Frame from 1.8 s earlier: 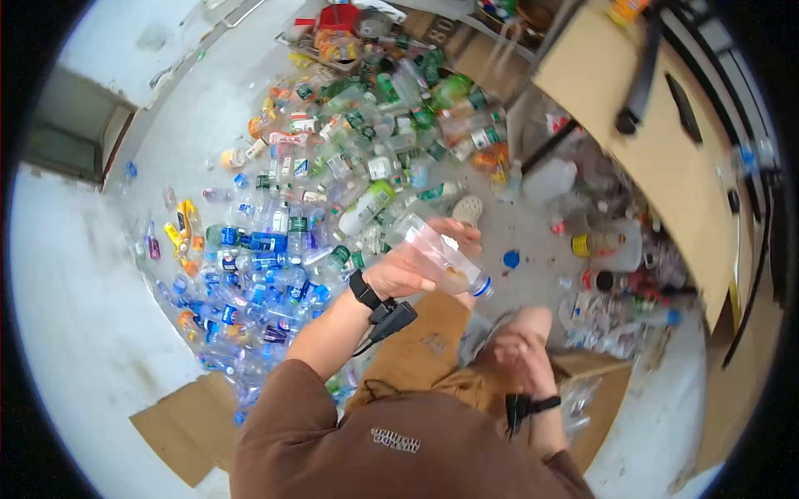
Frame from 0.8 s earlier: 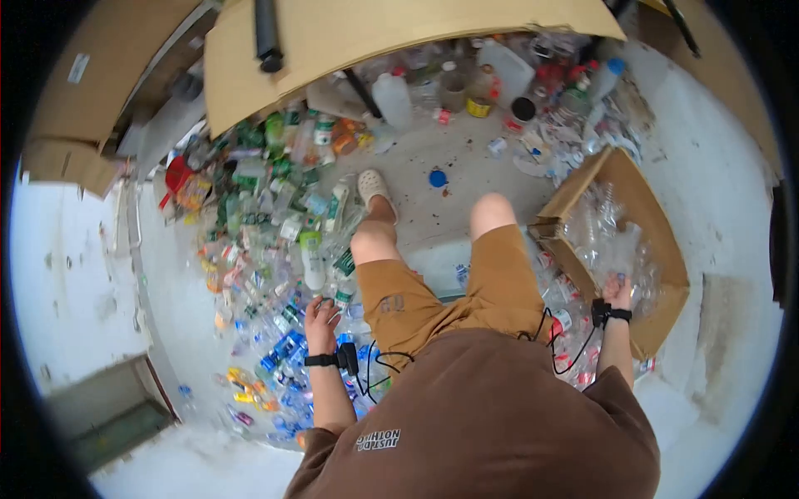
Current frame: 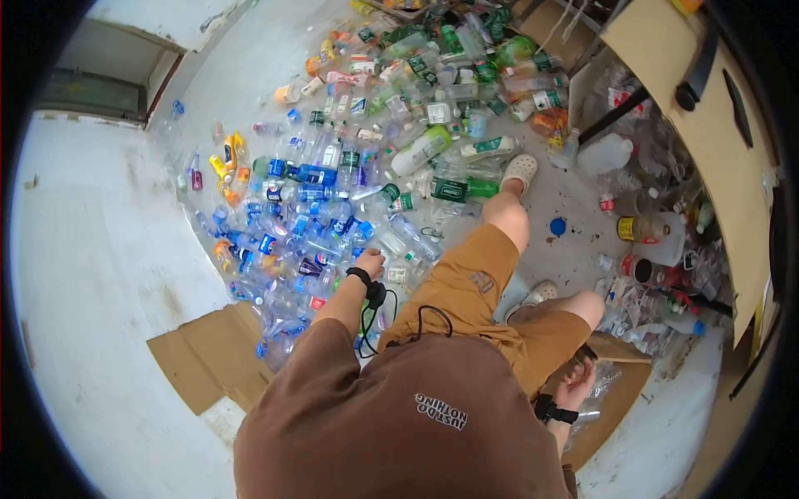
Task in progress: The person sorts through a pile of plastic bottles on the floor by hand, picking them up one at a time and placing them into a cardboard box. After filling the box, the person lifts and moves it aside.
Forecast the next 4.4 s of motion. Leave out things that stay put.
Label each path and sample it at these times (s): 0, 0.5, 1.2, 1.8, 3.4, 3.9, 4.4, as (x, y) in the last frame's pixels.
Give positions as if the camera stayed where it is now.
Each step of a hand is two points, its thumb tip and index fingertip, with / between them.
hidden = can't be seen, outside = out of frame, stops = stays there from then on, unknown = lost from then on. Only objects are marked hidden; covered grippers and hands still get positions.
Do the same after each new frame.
open cardboard box: (604, 397) (604, 397) (604, 397) (604, 397) (582, 406) (607, 374) hidden
clear unlabelled bottle: hidden hidden (402, 127) (314, 260) hidden hidden hidden
left hand: (383, 259)/(382, 254) (402, 203)/(393, 193) (386, 136)/(371, 131) (305, 274)/(305, 275) (348, 202)/(346, 205) (341, 222)/(340, 225) unknown
right hand: (595, 368)/(587, 362) (576, 333)/(565, 331) (584, 329)/(571, 327) (575, 325)/(562, 321) (539, 417)/(544, 419) (573, 410)/(576, 410) unknown

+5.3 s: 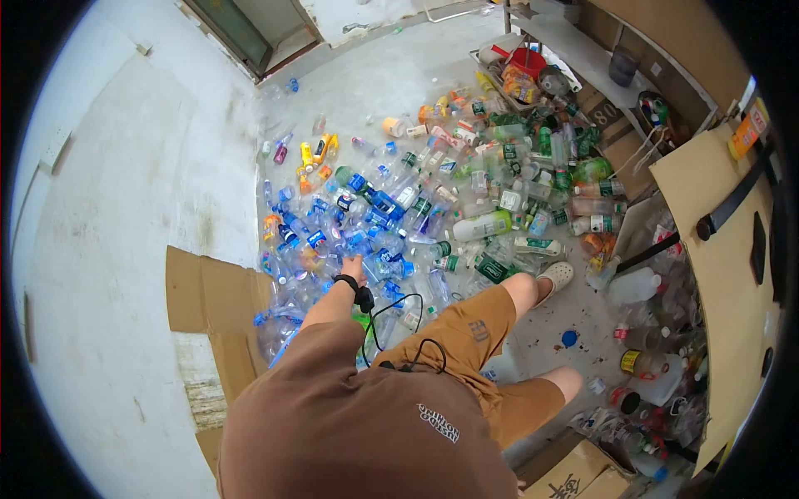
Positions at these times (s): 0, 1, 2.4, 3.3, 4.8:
left hand: (357, 254)/(355, 259) (351, 254)/(346, 259) (379, 258)/(374, 263) (370, 263)/(366, 267) (379, 254)/(371, 255)

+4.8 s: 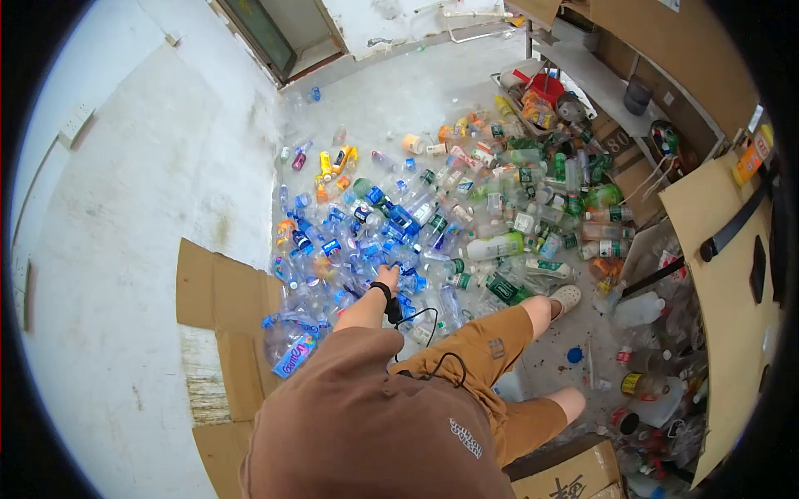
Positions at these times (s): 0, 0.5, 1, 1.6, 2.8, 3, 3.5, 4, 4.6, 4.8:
open cardboard box: hidden hidden hidden (575, 486) outside outside outside (584, 478) (599, 390) (596, 369)

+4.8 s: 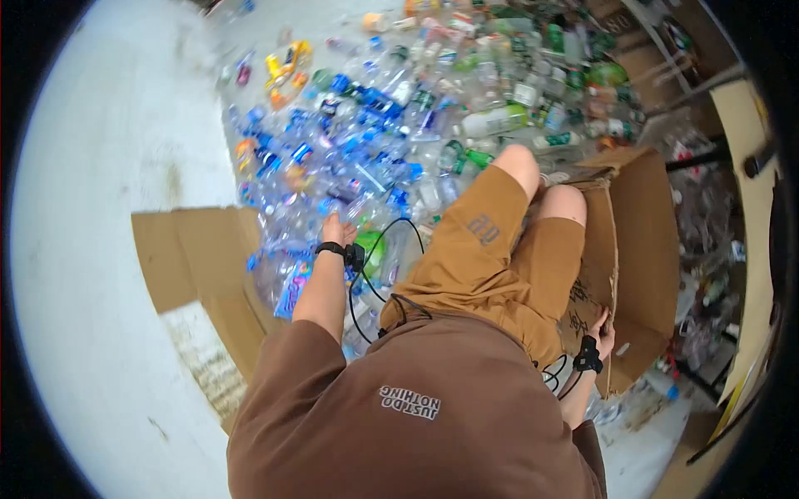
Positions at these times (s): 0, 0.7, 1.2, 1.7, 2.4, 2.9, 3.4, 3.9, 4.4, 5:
open cardboard box: (621, 262) (632, 272) (632, 289) (634, 283) (620, 279) stops
large clear bottle with dark green label: (519, 166) (519, 166) (519, 166) (519, 166) (519, 166) (519, 166) (519, 166) (514, 173) (448, 118) (513, 164)
left hand: (332, 211)/(332, 215) (320, 246)/(324, 250) (320, 218)/(322, 220) (324, 206)/(325, 208) (329, 202)/(334, 208) (375, 175)/(374, 174) (467, 189)/(464, 181) (505, 183)/(496, 165) (438, 135)/(428, 131) (466, 157)/(476, 154)
right hand: (612, 326)/(607, 312) (621, 325)/(617, 314) (601, 338)/(602, 330) (608, 323)/(609, 316) (602, 336)/(586, 326) (553, 381)/(546, 377) (547, 371)/(539, 365) (552, 370)/(543, 364) (585, 334)/(581, 333) (574, 274)/(585, 249)

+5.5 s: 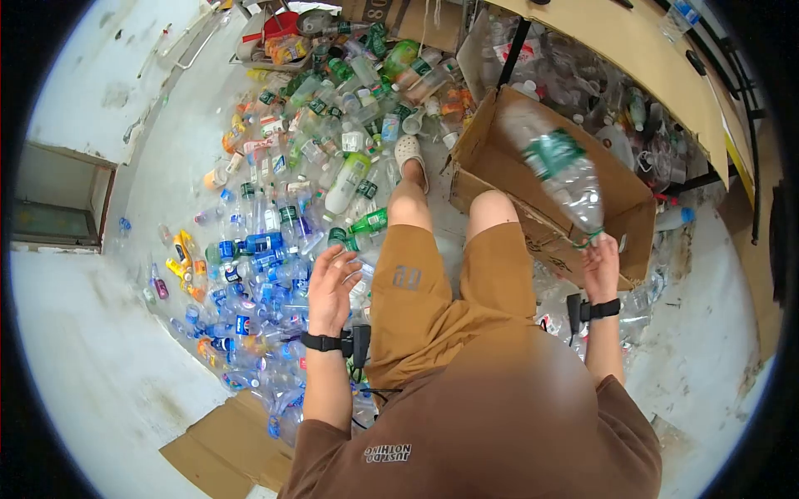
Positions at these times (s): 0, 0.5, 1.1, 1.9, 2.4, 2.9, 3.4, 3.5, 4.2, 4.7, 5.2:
large clear bottle with dark green label: (557, 162) (581, 227) (586, 240) (564, 228) stops
small clear bottle with dark green label: (335, 239) (335, 239) (335, 239) (335, 239) (335, 239) (339, 247) (317, 240) (316, 231) (447, 265) (608, 239) (585, 243)
left hand: (341, 263)/(341, 248) (312, 284)/(312, 274) (317, 268)/(318, 259) (310, 265)/(310, 257) (322, 266)/(320, 262) (341, 252)/(323, 253) (312, 244)/(305, 246) (305, 240)/(299, 233) (423, 281)/(408, 232) (314, 264)/(308, 247) (311, 262)/(306, 249)
right hand: (600, 236)/(600, 236) (593, 241)/(607, 245) (598, 267)/(601, 271) (560, 237)/(562, 227) (521, 225)/(524, 219) (509, 231)/(513, 217) (508, 210)/(507, 196) (493, 210)/(489, 196) (536, 269)/(533, 252) (614, 251)/(608, 254) (599, 251)/(595, 247)

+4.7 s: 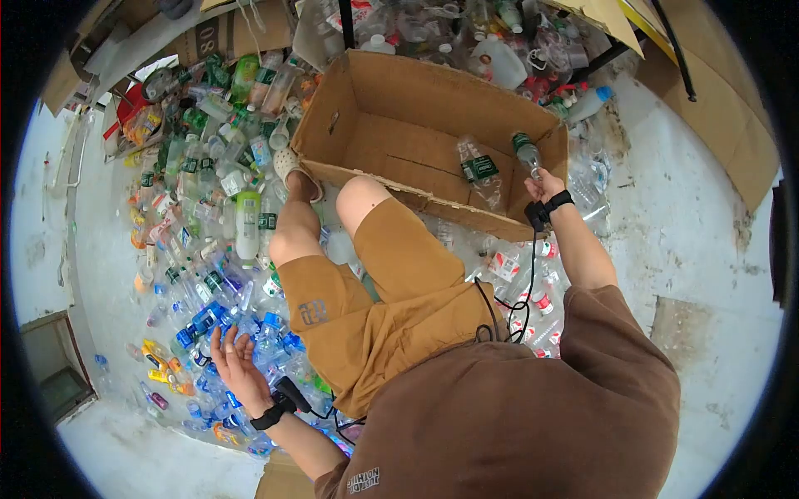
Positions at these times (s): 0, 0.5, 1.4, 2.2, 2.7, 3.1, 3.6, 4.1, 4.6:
small clear bottle with dark green label: (527, 153) (505, 168) (505, 168) (505, 168) (505, 168) (505, 168) (505, 168) (505, 168) hidden
clear bottle with white and green label: hidden hidden (276, 276) (277, 277) (206, 301) (326, 262) (494, 147) (525, 174) (468, 164)
left hand: (228, 344)/(219, 328) (229, 339)/(222, 327) (291, 284)/(280, 274) (281, 286)/(267, 272) (239, 338)/(218, 305) (348, 345)/(367, 314) (276, 360)/(261, 335) (283, 367)/(271, 345) (278, 355)/(267, 337)
right hand: (536, 166)/(531, 172) (515, 179)/(510, 176) (442, 208)/(439, 212) (439, 221)/(432, 219) (390, 230)/(383, 220) (380, 310)/(363, 261) (514, 170)/(518, 157) (531, 169)/(529, 175) (477, 178)/(469, 173)

